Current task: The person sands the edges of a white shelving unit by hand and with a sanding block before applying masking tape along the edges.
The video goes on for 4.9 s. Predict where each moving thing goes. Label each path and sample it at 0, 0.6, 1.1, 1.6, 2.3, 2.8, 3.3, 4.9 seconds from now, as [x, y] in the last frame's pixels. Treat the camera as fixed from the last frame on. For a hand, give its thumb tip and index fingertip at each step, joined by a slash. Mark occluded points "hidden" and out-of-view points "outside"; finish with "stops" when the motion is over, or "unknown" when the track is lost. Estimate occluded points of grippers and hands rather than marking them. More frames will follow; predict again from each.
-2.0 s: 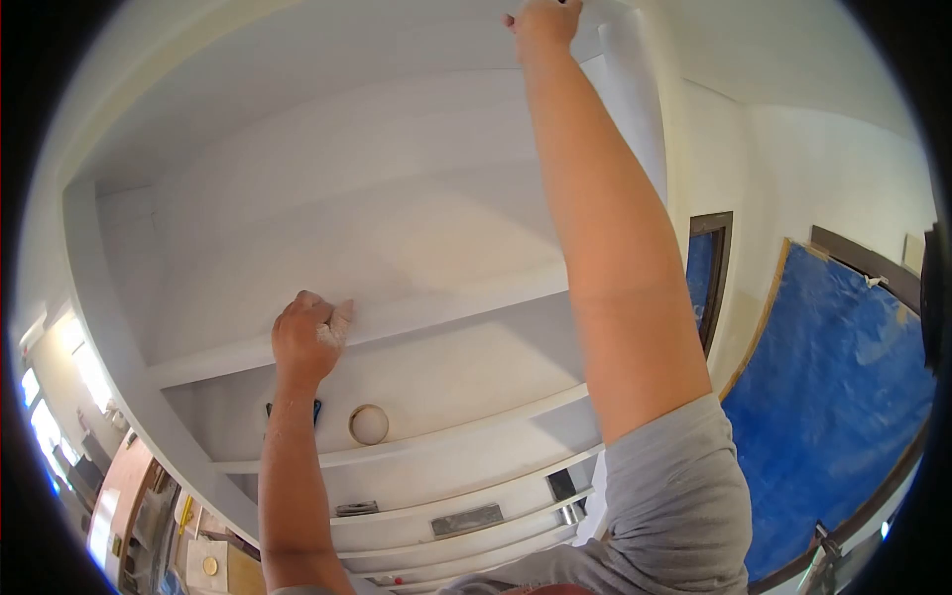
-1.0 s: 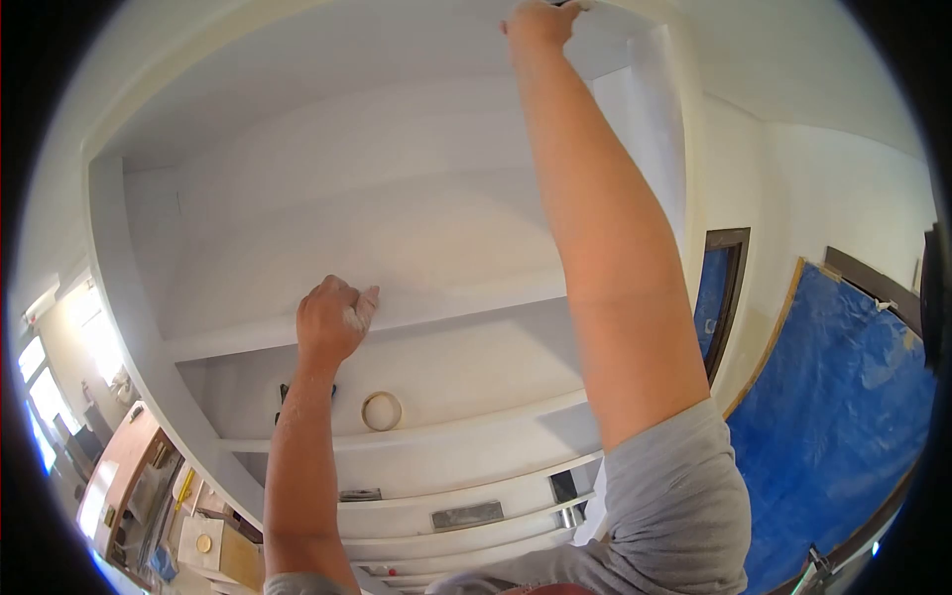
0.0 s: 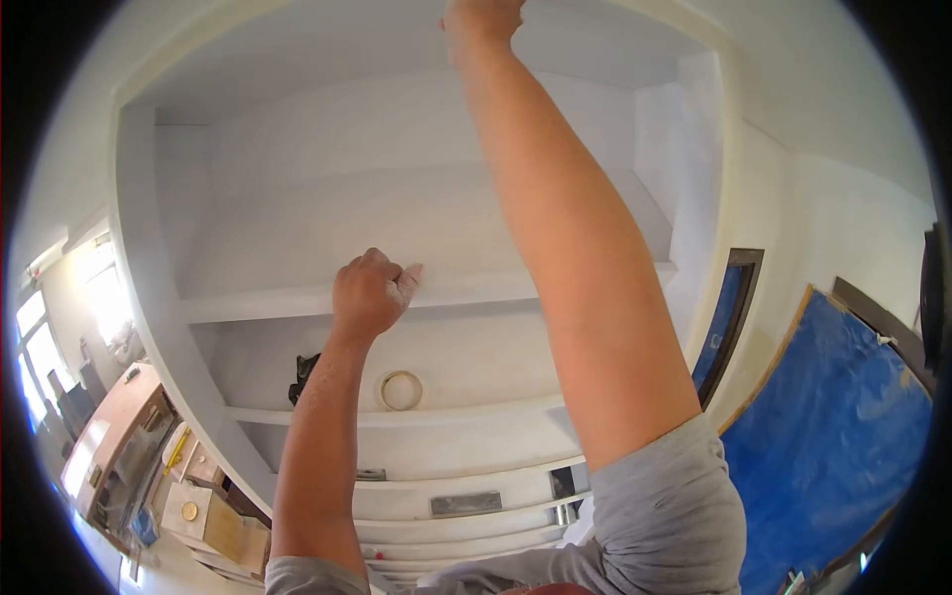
dark flat sanding block: hidden hidden [461, 249] [427, 177] [492, 54] [498, 31] [544, 17] hidden
left hand: [415, 270]/[395, 285] [424, 274]/[406, 287] [444, 267]/[429, 231] [428, 183]/[411, 170] [483, 16]/[459, 20] outside/[457, 2] outside outside
right hand: outside [496, 55]/[489, 43] [482, 250]/[474, 241] [534, 252]/[551, 251] [616, 248]/[631, 262] [616, 247]/[628, 262] [617, 247]/[630, 264] [524, 333]/[529, 325]

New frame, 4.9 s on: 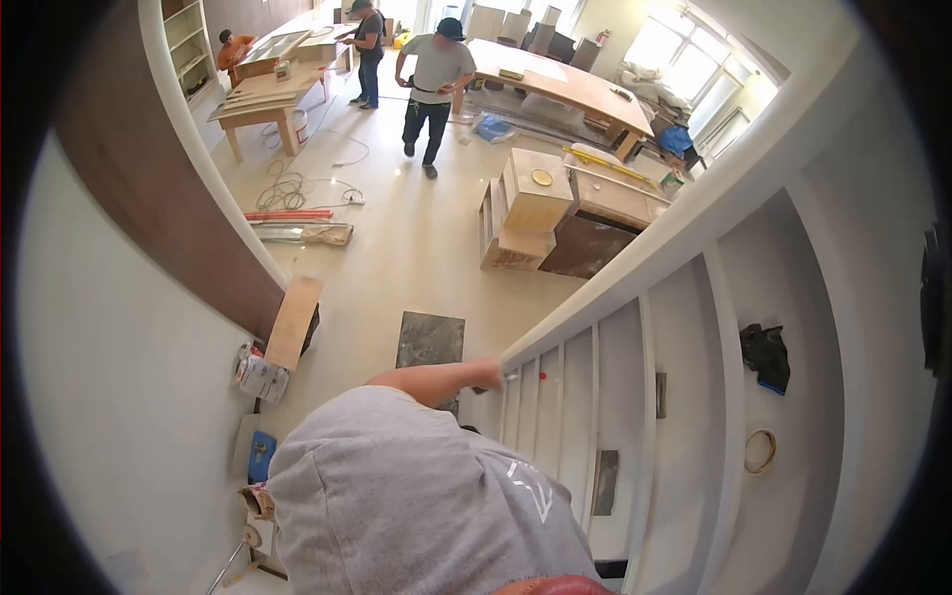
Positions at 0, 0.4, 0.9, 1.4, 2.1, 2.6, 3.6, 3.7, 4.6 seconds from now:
dark flat sanding block: hidden [581, 418] [557, 413] [550, 420] [561, 434] [853, 237] hidden hidden hidden
left hand: [502, 389]/[502, 384] [581, 419]/[583, 419] [547, 418]/[552, 411] [533, 427]/[544, 410] [550, 443]/[549, 423] [849, 261]/[852, 215] unknown
right hand: [784, 588]/[788, 588] [589, 442]/[593, 440] [563, 425]/[568, 421] [561, 426]/[564, 433] [587, 453]/[584, 448] unknown

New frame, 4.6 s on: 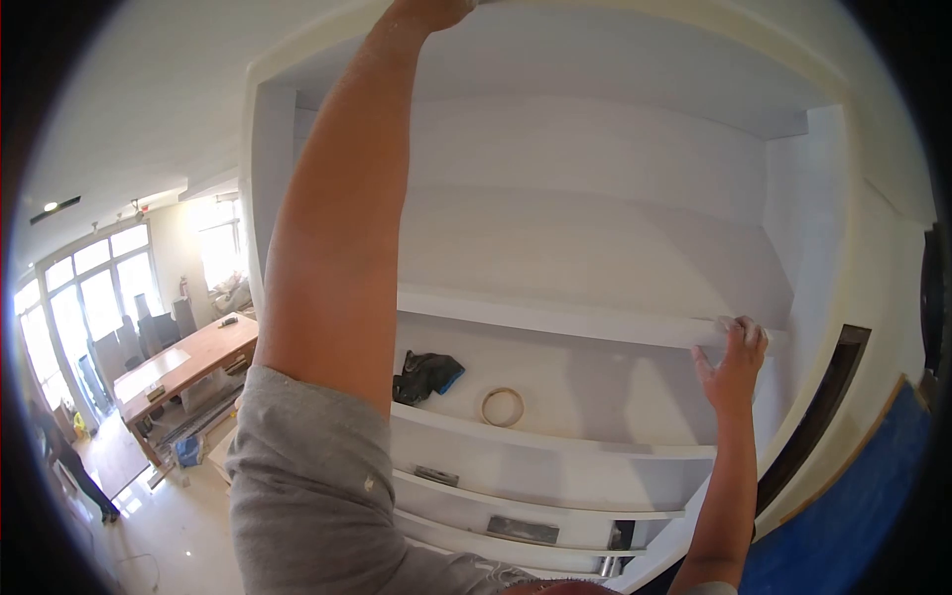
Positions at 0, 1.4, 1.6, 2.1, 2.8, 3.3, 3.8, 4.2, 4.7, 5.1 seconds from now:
dark flat sanding block: hidden [439, 7] [440, 7] [443, 5] hidden hidden hidden hidden [340, 13] [366, 10]
left hand: outside outside outside outside outside [738, 27]/outside [782, 41]/[751, 7] outside [343, 9]/[326, 17] outside

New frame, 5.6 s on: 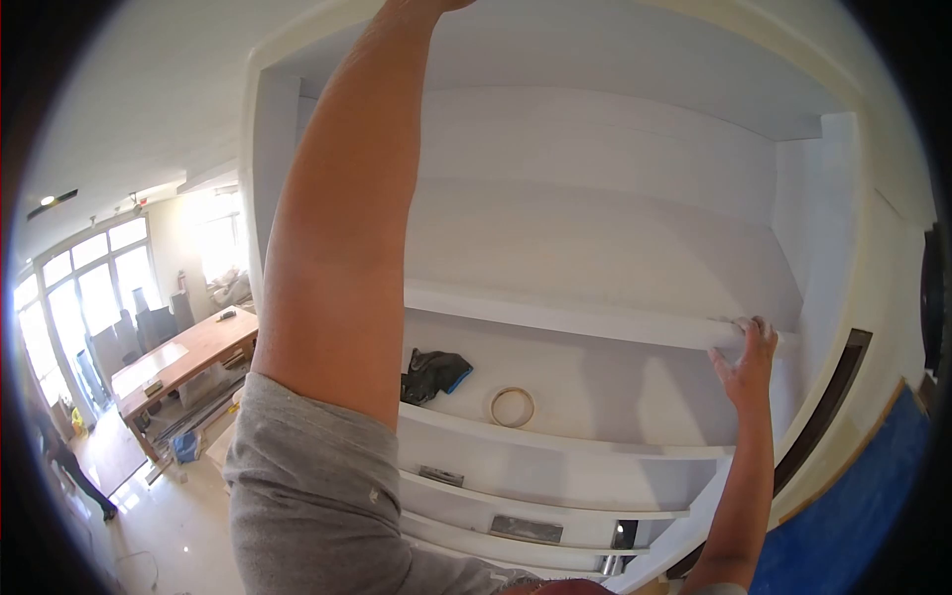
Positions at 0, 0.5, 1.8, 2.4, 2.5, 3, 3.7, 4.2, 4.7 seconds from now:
dark flat sanding block: outside outside [453, 396] stops
roll of masking tape: [512, 406] [512, 406] [513, 406] [525, 387] [515, 390] [478, 478] [475, 519] [522, 490] [557, 436]
left hand: outside outside [490, 419]/[505, 413] [506, 407]/[511, 402] [505, 409]/[509, 403] [453, 488]/[468, 486] [475, 501]/[472, 484] [521, 457]/[526, 440] [552, 470]/[548, 453]
right hand: [718, 352]/[740, 321] [719, 353]/[741, 322] [726, 338]/[747, 315] [729, 339]/[751, 314] [731, 344]/[747, 321] [498, 490]/[503, 455] [483, 515]/[480, 500] [530, 463]/[534, 462] [585, 412]/[589, 418]

